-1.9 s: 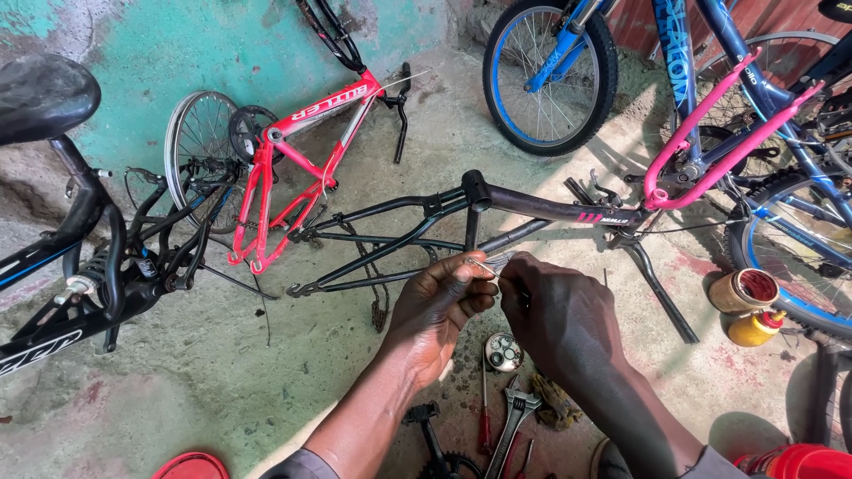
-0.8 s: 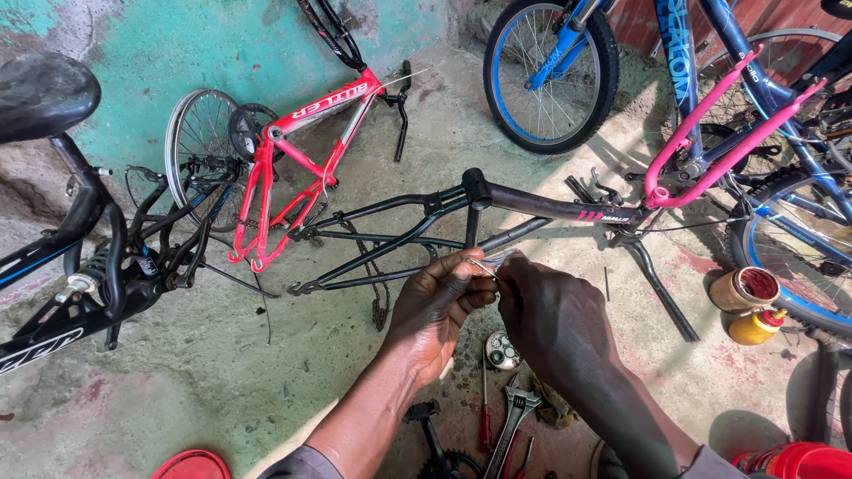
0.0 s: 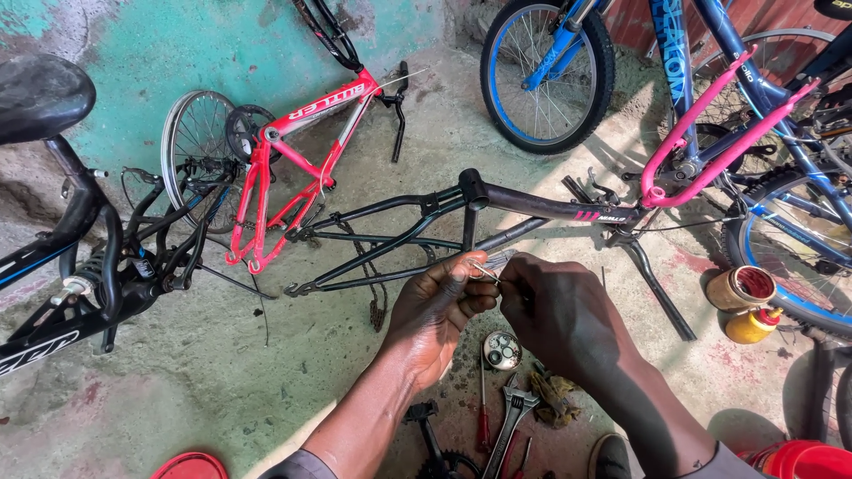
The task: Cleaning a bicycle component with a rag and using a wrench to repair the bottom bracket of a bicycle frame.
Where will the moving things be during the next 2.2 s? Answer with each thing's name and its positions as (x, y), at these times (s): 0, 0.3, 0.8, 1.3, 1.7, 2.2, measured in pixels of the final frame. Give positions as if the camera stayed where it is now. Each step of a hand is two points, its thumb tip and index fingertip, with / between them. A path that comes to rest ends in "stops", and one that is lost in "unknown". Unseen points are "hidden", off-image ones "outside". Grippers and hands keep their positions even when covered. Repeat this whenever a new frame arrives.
left hand: (460, 271)/(479, 257) (463, 271)/(479, 256) (468, 276)/(481, 261) (464, 276)/(475, 260) (463, 273)/(475, 258) (475, 283)/(471, 255)

